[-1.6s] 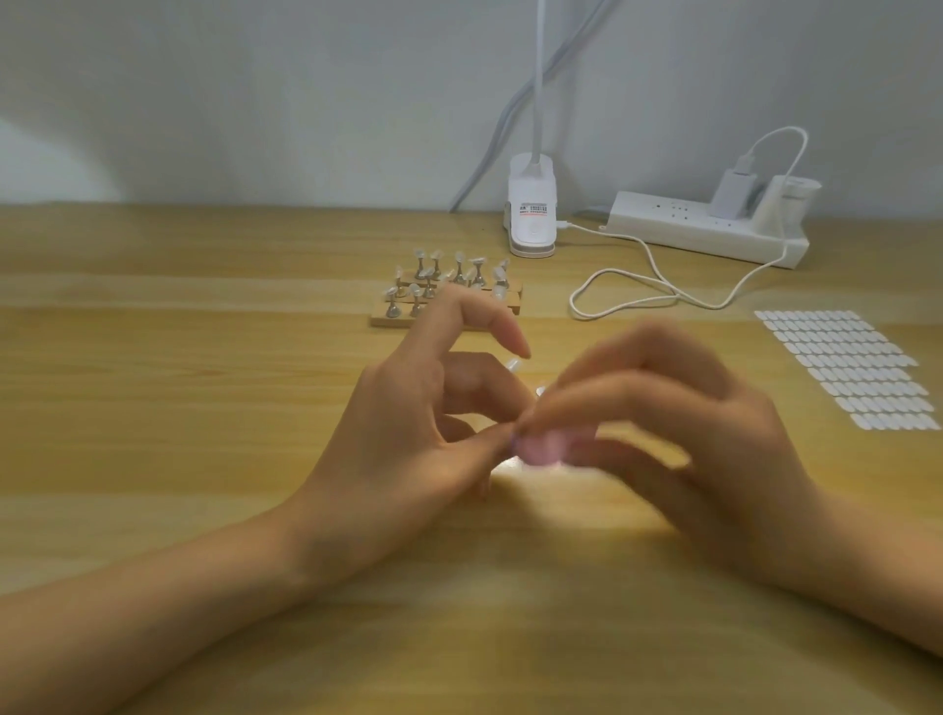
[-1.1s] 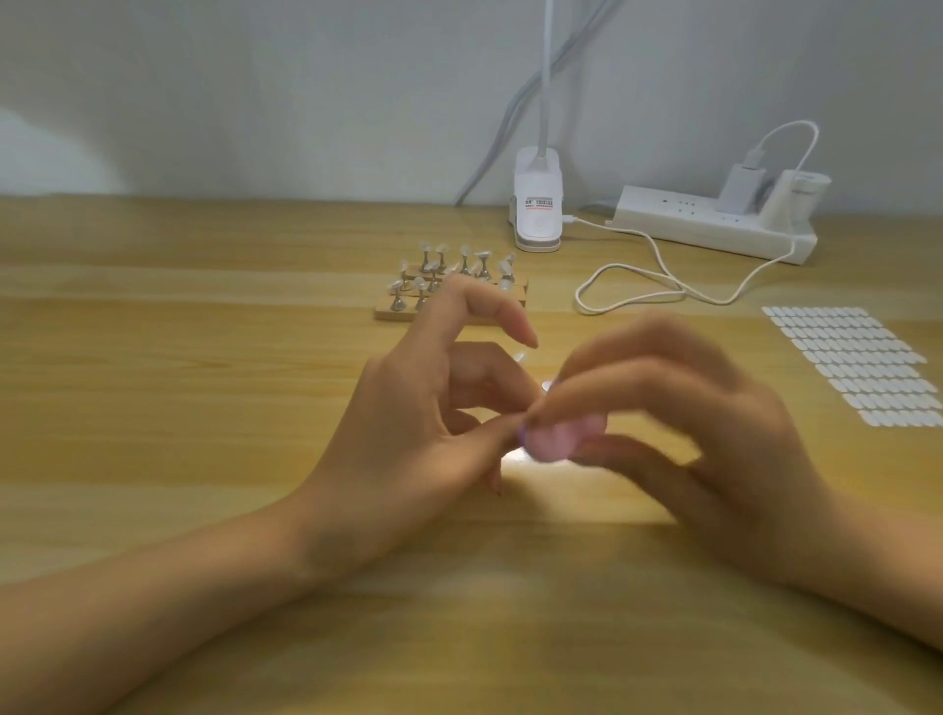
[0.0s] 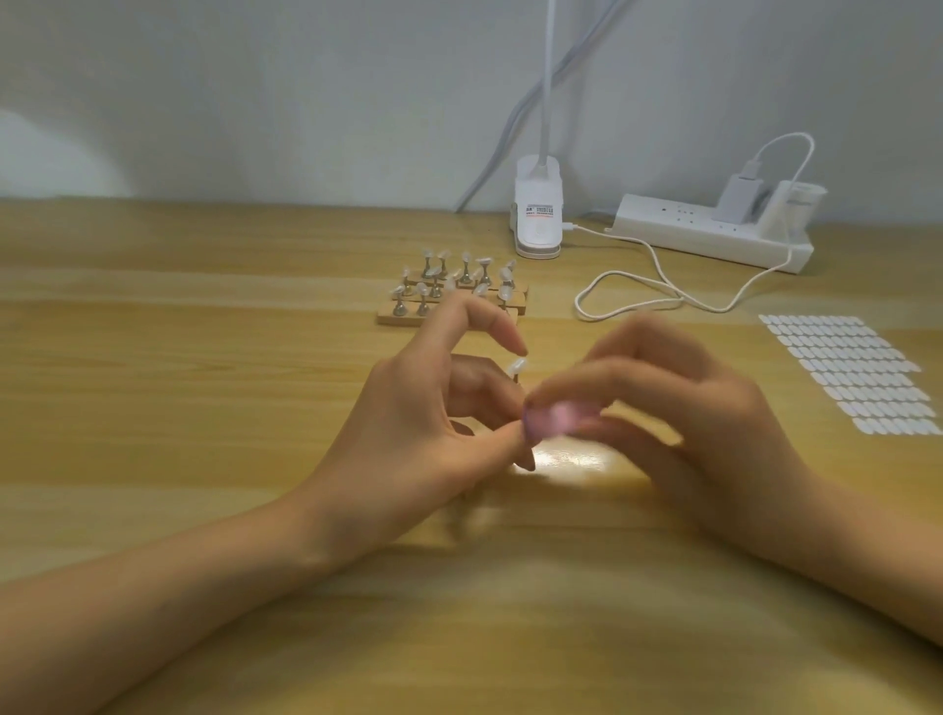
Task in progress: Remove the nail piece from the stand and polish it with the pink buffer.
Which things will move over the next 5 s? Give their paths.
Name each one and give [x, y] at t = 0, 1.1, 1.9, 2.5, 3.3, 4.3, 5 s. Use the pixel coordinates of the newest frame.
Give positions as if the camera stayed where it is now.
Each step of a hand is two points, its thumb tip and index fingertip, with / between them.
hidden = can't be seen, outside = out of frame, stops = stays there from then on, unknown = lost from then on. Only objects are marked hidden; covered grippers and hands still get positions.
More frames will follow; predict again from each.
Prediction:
pink oval nail buffer: [560, 420] [591, 364] [599, 376] [570, 424] [568, 416] [559, 446] [572, 435]
left hand: [549, 424]/[518, 350] [542, 418]/[530, 322] [550, 410]/[536, 333] [544, 408]/[533, 338] [544, 418]/[540, 319] [548, 434]/[536, 348] [553, 433]/[534, 354]
right hand: [571, 388]/[544, 381] [582, 374]/[568, 348] [589, 378]/[574, 350] [573, 406]/[553, 383] [581, 392]/[559, 377] [573, 413]/[551, 390] [577, 403]/[551, 397]

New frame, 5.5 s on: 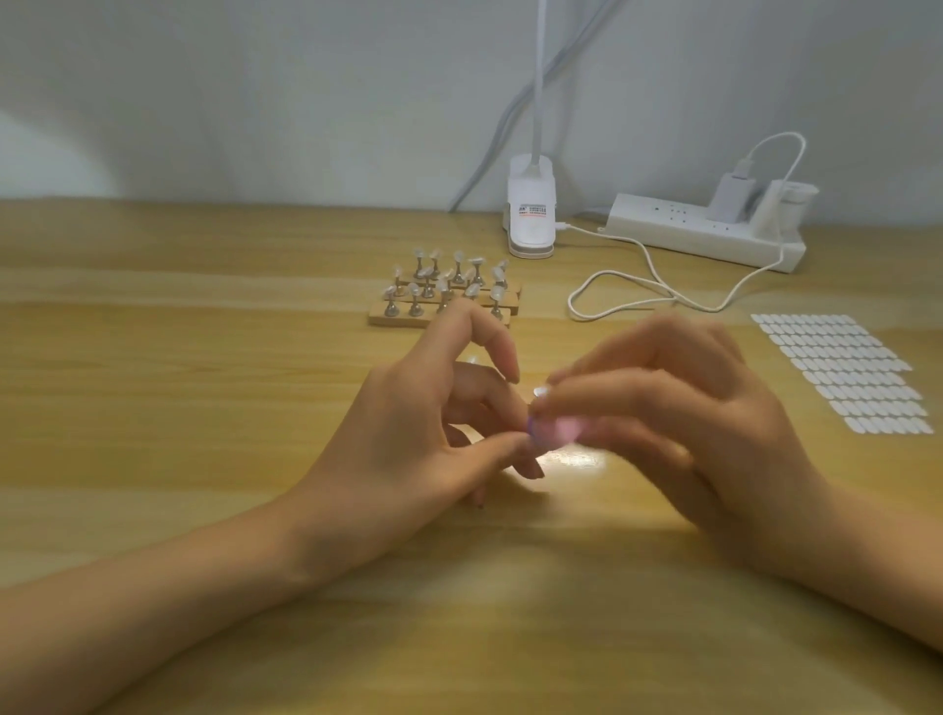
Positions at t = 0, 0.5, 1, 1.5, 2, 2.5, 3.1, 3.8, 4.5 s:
pink oval nail buffer: [557, 431] [571, 413] [585, 385] [620, 342] [627, 322] [626, 318] [622, 319] [632, 317] [599, 382]
nail tip on metal holder: hidden [547, 432] [544, 422] [514, 342] [554, 371] [541, 365] stops
nail tip on metal holder: hidden hidden hidden [579, 376] [579, 376] [579, 376] [576, 365] [561, 369] [551, 402]
left hand: [541, 432]/[507, 371] [534, 430]/[503, 371] [562, 428]/[502, 369] [543, 358]/[506, 263] [561, 385]/[578, 288] [597, 408]/[596, 308] [596, 379]/[605, 310] [571, 377]/[581, 278] [552, 406]/[545, 319]
right hand: [560, 403]/[529, 404] [565, 403]/[536, 392] [575, 382]/[550, 373] [617, 342]/[612, 328] [624, 326]/[623, 307] [629, 332]/[621, 303] [621, 334]/[618, 307] [649, 333]/[618, 303] [600, 388]/[579, 349]

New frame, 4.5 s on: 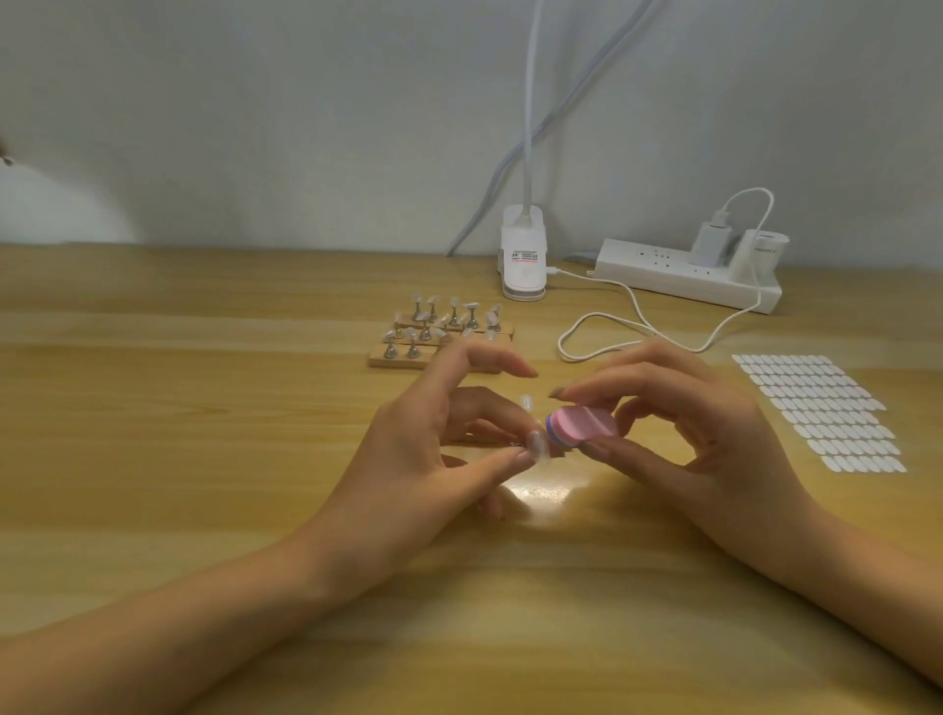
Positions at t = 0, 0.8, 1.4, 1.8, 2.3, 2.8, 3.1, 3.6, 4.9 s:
pink oval nail buffer: [582, 426] [543, 469] [566, 444] [575, 430] [548, 482] [583, 423] [579, 427] [564, 460] [572, 437]
nail tip on metal holder: [538, 445] hidden hidden [553, 455] [552, 457] [552, 459] [550, 453] hidden [546, 456]
left hand: [539, 449]/[530, 368] [566, 459]/[530, 372] [568, 457]/[526, 375] [563, 458]/[527, 375] [560, 457]/[530, 377] [554, 467]/[532, 378] [556, 459]/[531, 367] [557, 465]/[525, 380] [552, 458]/[517, 388]
right hand: [582, 432]/[563, 395] [549, 454]/[535, 431] [563, 448]/[545, 420] [568, 446]/[550, 418] [557, 459]/[538, 433] [575, 430]/[565, 401] [568, 441]/[563, 410] [557, 455]/[547, 429] [560, 461]/[556, 425]

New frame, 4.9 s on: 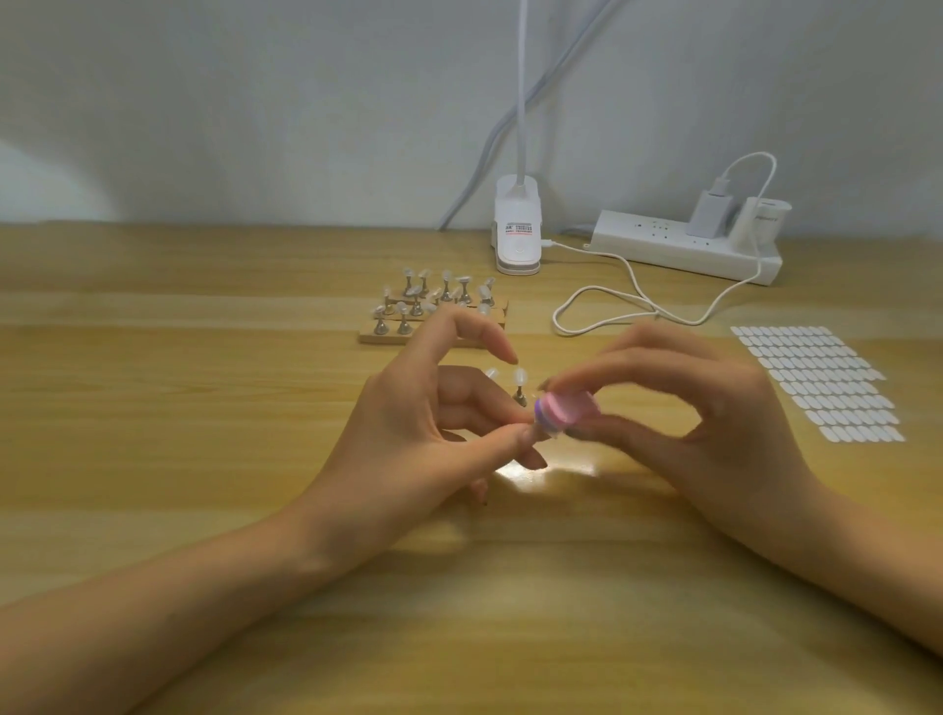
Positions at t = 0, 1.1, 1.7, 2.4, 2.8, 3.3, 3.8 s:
pink oval nail buffer: [566, 408] [573, 398] [586, 395] [579, 404] [568, 400] [551, 447] [554, 430]
left hand: [546, 430]/[510, 359] [541, 426]/[501, 358] [540, 430]/[510, 360] [536, 432]/[513, 354] [526, 427]/[503, 355] [537, 421]/[506, 361] [544, 422]/[502, 366]
right hand: [554, 433]/[550, 397] [563, 409]/[555, 377] [577, 408]/[569, 369] [566, 414]/[558, 381] [556, 414]/[548, 379] [542, 440]/[538, 404] [549, 438]/[540, 407]

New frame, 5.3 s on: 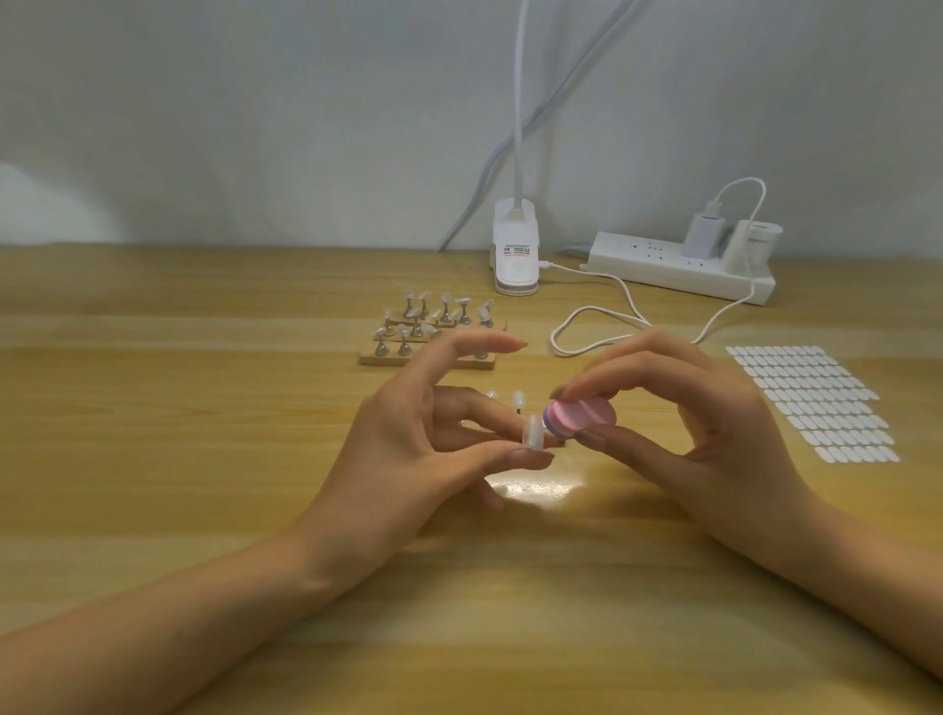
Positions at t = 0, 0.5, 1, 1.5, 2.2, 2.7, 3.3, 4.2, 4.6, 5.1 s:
pink oval nail buffer: [579, 416] [557, 452] [548, 471] [571, 431] [556, 457] [556, 454] [555, 467] [554, 478] [553, 468] [557, 462]
nail tip on metal holder: [532, 435] [535, 443] [539, 451] [543, 459] hidden hidden hidden hidden hidden hidden
left hand: [544, 448]/[526, 341] [553, 454]/[524, 338] [544, 455]/[528, 368] [549, 460]/[534, 381] [544, 450]/[525, 372] [544, 455]/[531, 352] [540, 457]/[530, 356] [563, 457]/[540, 369] [538, 458]/[528, 375] [543, 460]/[534, 374]
right hand: [578, 423]/[564, 392] [556, 451]/[540, 431] [549, 462]/[534, 439] [562, 440]/[555, 413] [555, 453]/[545, 424] [554, 449]/[543, 423] [549, 456]/[537, 431] [549, 466]/[538, 438] [541, 460]/[534, 438] [555, 455]/[545, 423]

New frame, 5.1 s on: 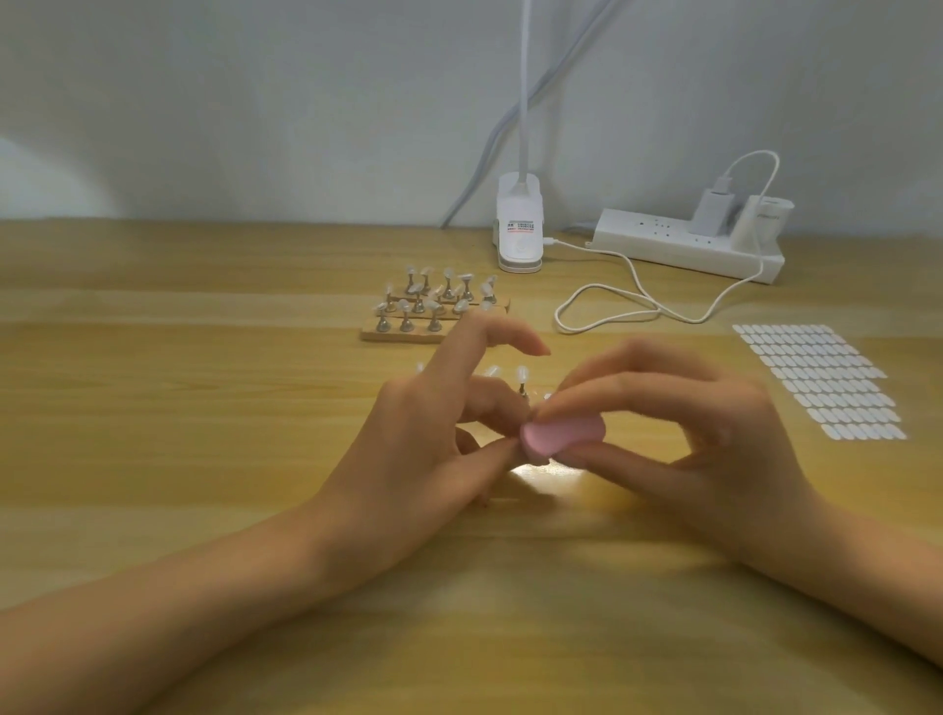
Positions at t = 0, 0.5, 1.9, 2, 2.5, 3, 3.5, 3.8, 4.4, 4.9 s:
pink oval nail buffer: [563, 433] [577, 408] [583, 382] [572, 409] [572, 413] [579, 408] [573, 431] [583, 403] [582, 385] [558, 425]
nail tip on metal holder: hidden [558, 445] [549, 427] [549, 426] [544, 425] [541, 424] [544, 427] [546, 428] [540, 417] hidden
left hand: [549, 433]/[540, 345] [564, 445]/[543, 358] [556, 426]/[560, 321] [555, 421]/[553, 306] [553, 430]/[516, 319] [541, 423]/[510, 346] [556, 435]/[519, 360] [551, 433]/[514, 357] [556, 429]/[512, 345] [570, 421]/[505, 360]
right hand: [561, 427]/[551, 394] [574, 418]/[555, 387] [578, 386]/[575, 365] [566, 405]/[563, 381] [568, 410]/[561, 389] [560, 427]/[555, 397] [562, 430]/[556, 400] [566, 422]/[560, 393] [578, 398]/[565, 363] [553, 416]/[549, 394]

